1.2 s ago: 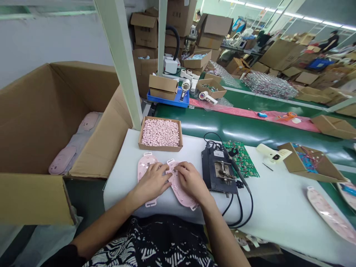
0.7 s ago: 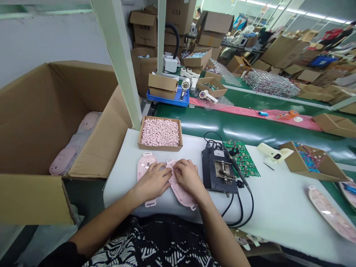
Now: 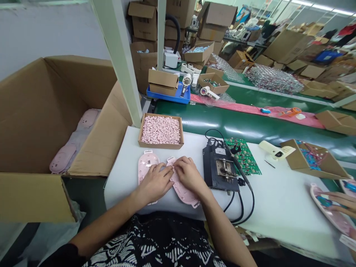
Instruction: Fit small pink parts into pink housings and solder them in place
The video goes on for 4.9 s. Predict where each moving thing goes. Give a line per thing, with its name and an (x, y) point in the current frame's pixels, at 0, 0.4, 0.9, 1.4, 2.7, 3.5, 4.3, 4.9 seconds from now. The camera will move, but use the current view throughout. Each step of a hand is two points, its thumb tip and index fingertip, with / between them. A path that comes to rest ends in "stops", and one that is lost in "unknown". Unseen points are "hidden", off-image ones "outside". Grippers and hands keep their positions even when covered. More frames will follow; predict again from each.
pink oval housing: (147, 172) (150, 179) (145, 178) (144, 174) (153, 189) (152, 196) stops
pink oval housing: (184, 184) (181, 177) stops
black soldering iron: (238, 165) (238, 165) (238, 165) (242, 165) (190, 183) (180, 194) stops
left hand: (173, 182)/(174, 172) (144, 164)/(145, 161) (147, 162)/(146, 161) (146, 158)/(147, 156) (152, 175)/(152, 171) (151, 177)/(152, 175) stops
right hand: (179, 167)/(174, 166) (180, 193)/(184, 178) (199, 195)/(201, 183) (239, 167)/(241, 163) (186, 192)/(178, 179) (171, 189)/(170, 187) (170, 185)/(168, 188) (170, 188)/(169, 190)

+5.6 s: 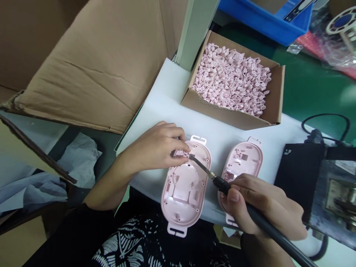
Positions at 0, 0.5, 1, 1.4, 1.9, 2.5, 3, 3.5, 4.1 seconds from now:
pink oval housing: (241, 174) (241, 174) (237, 179) (235, 179) (237, 181) (237, 181) (237, 181) (238, 179) (240, 181)
black soldering iron: (249, 210) outside outside outside (350, 210) (352, 212) (351, 211) outside outside
left hand: (189, 157)/(188, 153) (203, 152)/(203, 143) (240, 156)/(232, 153) (235, 154)/(232, 151) (236, 153)/(231, 151) (236, 153)/(230, 151) (235, 154)/(230, 151) (237, 154)/(233, 151) (243, 154)/(237, 149)
right hand: (227, 187)/(232, 199) (310, 187)/(317, 193) (327, 181)/(319, 194) (315, 178)/(314, 192) (302, 178)/(305, 189) (303, 179)/(308, 190) (303, 179)/(304, 189) (353, 199)/outside outside

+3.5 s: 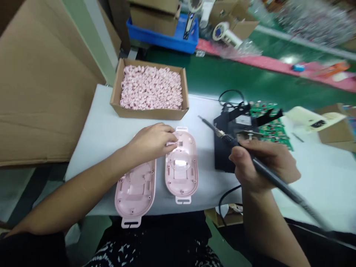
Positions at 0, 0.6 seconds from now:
black soldering iron: (256, 163) (330, 150)
right hand: (230, 149)/(237, 144) (297, 145)/(323, 134)

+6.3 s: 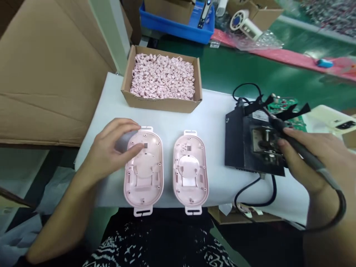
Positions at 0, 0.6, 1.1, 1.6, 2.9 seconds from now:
pink oval housing: (144, 171) (149, 196) (171, 236) (170, 242) (167, 241)
black soldering iron: (298, 147) (286, 135) (286, 135) (286, 135) hidden
left hand: (144, 147)/(144, 130) (149, 175)/(141, 170) (172, 224)/(165, 217) (171, 246)/(163, 220) (168, 251)/(157, 218)
right hand: (279, 142)/(286, 131) (300, 152)/(286, 135) (263, 201)/(247, 179) (194, 213)/(185, 210) (188, 213)/(180, 210)

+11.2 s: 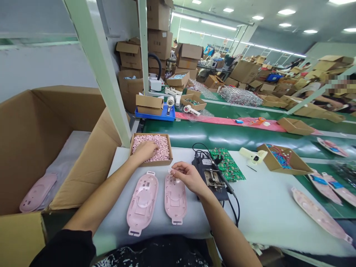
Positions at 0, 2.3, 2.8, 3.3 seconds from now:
pink oval housing: (175, 197) (175, 179) (176, 182) (177, 194)

